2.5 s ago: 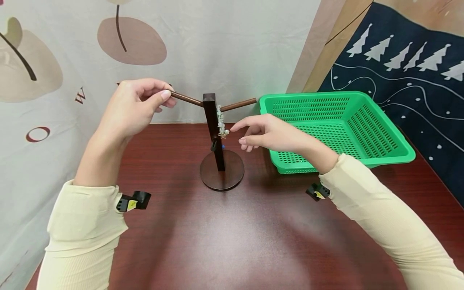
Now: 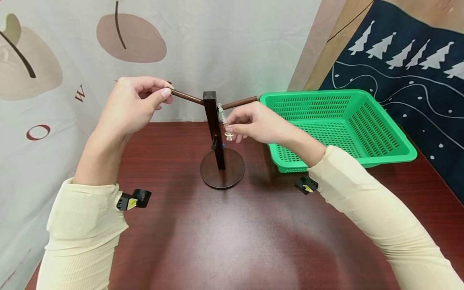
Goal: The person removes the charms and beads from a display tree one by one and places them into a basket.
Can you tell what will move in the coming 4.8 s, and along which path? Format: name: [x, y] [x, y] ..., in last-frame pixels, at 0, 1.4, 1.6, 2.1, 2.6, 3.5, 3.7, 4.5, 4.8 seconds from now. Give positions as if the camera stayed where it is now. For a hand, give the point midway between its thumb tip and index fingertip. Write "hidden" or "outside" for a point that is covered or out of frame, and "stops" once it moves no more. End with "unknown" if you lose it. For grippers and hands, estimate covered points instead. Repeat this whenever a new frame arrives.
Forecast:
pale beaded bracelet: [224, 122] [243, 117] [246, 116] [251, 114] [255, 112] [270, 114] [274, 115] [300, 136] [309, 142]
right hand: [220, 132] [242, 125] [245, 126] [252, 123] [257, 117] [272, 109] [277, 111] [301, 131] [311, 137]

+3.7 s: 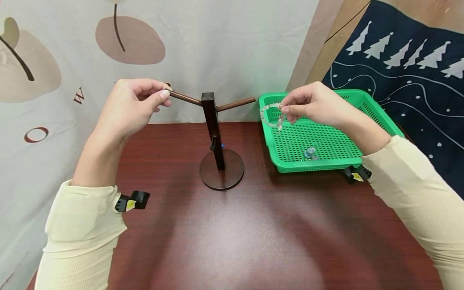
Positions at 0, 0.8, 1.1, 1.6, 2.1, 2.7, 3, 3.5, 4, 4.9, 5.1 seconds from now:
pale beaded bracelet: [272, 115] [298, 136] [307, 142] [318, 149] hidden hidden hidden hidden hidden hidden hidden
left hand: [162, 93] [162, 93] [162, 93] [162, 93] [162, 92] [162, 92] [162, 92] [162, 92] [162, 93] [162, 95] [163, 104]
right hand: [275, 112] [299, 131] [309, 137] [319, 145] [321, 146] [309, 135] [295, 131] [269, 120] [250, 105] stops

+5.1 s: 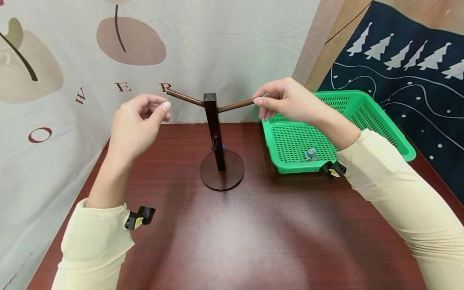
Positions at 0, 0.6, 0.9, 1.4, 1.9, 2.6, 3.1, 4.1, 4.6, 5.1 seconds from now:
left hand: [163, 104] [202, 148] [209, 151] [208, 149] [207, 149] [191, 144] [186, 137] [183, 128] stops
right hand: [248, 103] [248, 104] [248, 104] [248, 104] [249, 104] [259, 111] [268, 122] [264, 139] [253, 148] [244, 150]

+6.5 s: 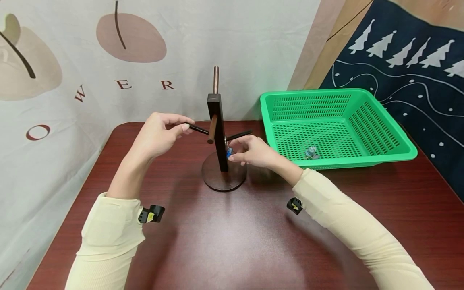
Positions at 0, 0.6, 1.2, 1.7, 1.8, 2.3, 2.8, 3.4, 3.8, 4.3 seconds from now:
blue charm keychain: [229, 152] [229, 152] [230, 155] [235, 153] [236, 151] [244, 148] [252, 145] [260, 142] [266, 137] [275, 134]
right hand: [222, 152] [221, 155] [222, 158] [228, 155] [229, 154] [238, 149] [246, 148] [254, 144] [260, 140] [269, 137]

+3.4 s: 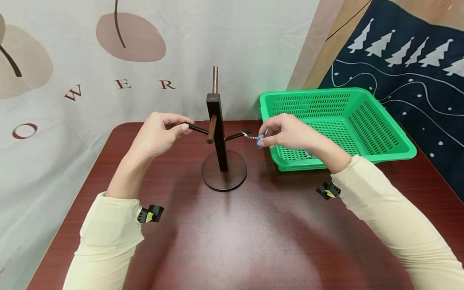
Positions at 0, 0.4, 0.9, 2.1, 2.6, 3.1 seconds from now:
blue charm keychain: [259, 141] [265, 137] [274, 134] [320, 140] [334, 148] hidden
right hand: [254, 143] [260, 139] [268, 136] [313, 141] [326, 148] [330, 148]

